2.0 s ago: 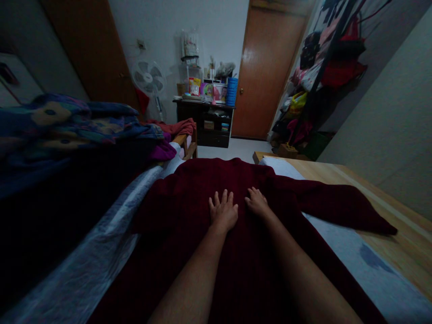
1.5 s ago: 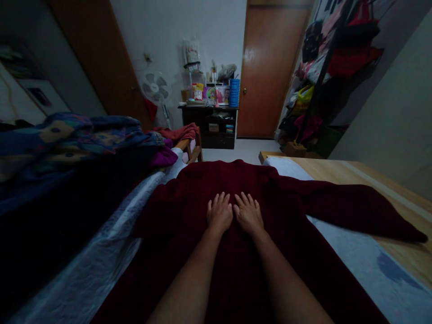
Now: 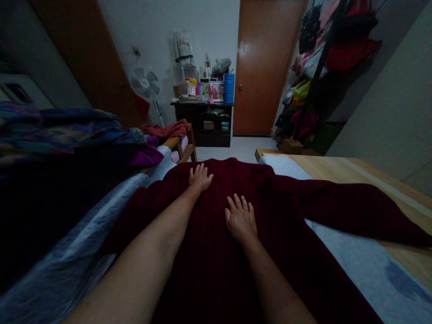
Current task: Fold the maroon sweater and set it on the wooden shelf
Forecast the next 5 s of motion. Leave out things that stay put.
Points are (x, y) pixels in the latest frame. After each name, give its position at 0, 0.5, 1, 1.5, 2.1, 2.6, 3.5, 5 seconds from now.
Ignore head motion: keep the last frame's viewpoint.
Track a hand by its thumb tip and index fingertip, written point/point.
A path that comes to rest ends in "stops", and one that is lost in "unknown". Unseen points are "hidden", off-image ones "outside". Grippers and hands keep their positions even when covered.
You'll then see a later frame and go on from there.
maroon sweater: (225, 240) (225, 238) (225, 239) (225, 240) (224, 240) (224, 239) (221, 253) (223, 267)
left hand: (212, 175)/(206, 168) (208, 168)/(200, 164) (205, 166)/(205, 165) (217, 173)/(213, 168) (213, 180)/(206, 172) (204, 180)/(197, 172) (209, 239)/(214, 220) (217, 316)/(218, 282)

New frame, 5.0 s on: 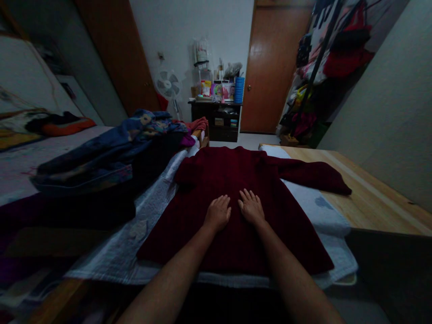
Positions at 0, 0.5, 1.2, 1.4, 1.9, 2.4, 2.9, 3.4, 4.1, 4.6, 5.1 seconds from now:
left hand: (230, 208)/(230, 198) (230, 211)/(230, 200) (228, 212)/(230, 205) (227, 213)/(230, 207) (226, 213)/(232, 202) (231, 213)/(232, 202) (231, 216)/(233, 205) (232, 220)/(233, 208) (218, 225)/(212, 210) (180, 210)/(181, 201) (178, 204)/(180, 199)
right hand: (239, 201)/(240, 192) (246, 211)/(247, 199) (249, 218)/(250, 206) (244, 220)/(239, 207) (238, 222)/(233, 210) (238, 224)/(234, 216) (239, 228)/(236, 222) (240, 229)/(240, 215) (248, 232)/(250, 216) unknown

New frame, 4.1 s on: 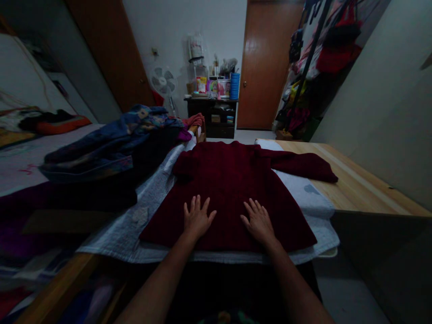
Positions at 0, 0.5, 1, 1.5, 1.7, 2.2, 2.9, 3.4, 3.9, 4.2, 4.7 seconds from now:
left hand: (215, 211)/(209, 199) (179, 198)/(179, 191) (176, 193)/(179, 189) (174, 200)/(176, 189) (180, 200)/(184, 195) (171, 200)/(172, 202) (213, 204)/(215, 194) (236, 211)/(235, 196) stops

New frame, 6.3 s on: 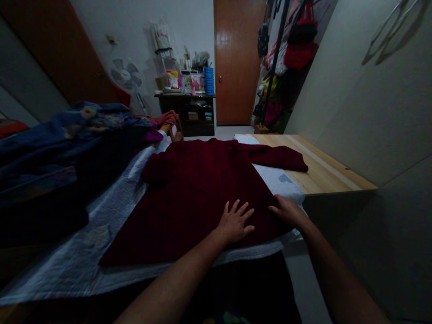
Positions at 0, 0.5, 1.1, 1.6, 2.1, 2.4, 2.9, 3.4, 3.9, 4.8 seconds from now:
maroon sweater: (205, 186) (205, 186) (206, 185) (205, 186) (205, 186) (205, 186) (207, 186) (211, 183) (214, 183) (209, 185)
right hand: (270, 207)/(270, 202) (271, 212)/(265, 205) (275, 204)/(274, 201) (275, 200)/(272, 194) (270, 213)/(273, 204) (280, 212)/(281, 206) (276, 219)/(276, 210) (282, 210)/(280, 213) (276, 210)/(274, 207) (264, 187)/(264, 186)

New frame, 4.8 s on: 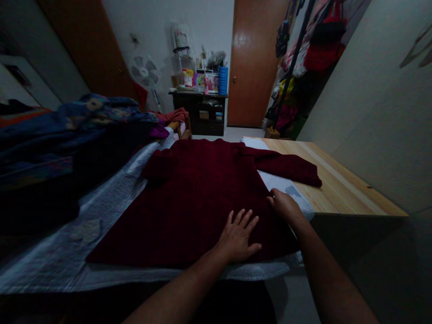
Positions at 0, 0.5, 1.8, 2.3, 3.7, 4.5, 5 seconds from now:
left hand: (262, 247)/(259, 218) (217, 206)/(220, 202) (160, 214)/(160, 199) stops
right hand: (268, 198)/(268, 197) (226, 196)/(224, 186) (218, 204)/(223, 194) (219, 203)/(223, 193) (219, 203)/(223, 192) (218, 203)/(223, 192) (222, 211)/(226, 197)

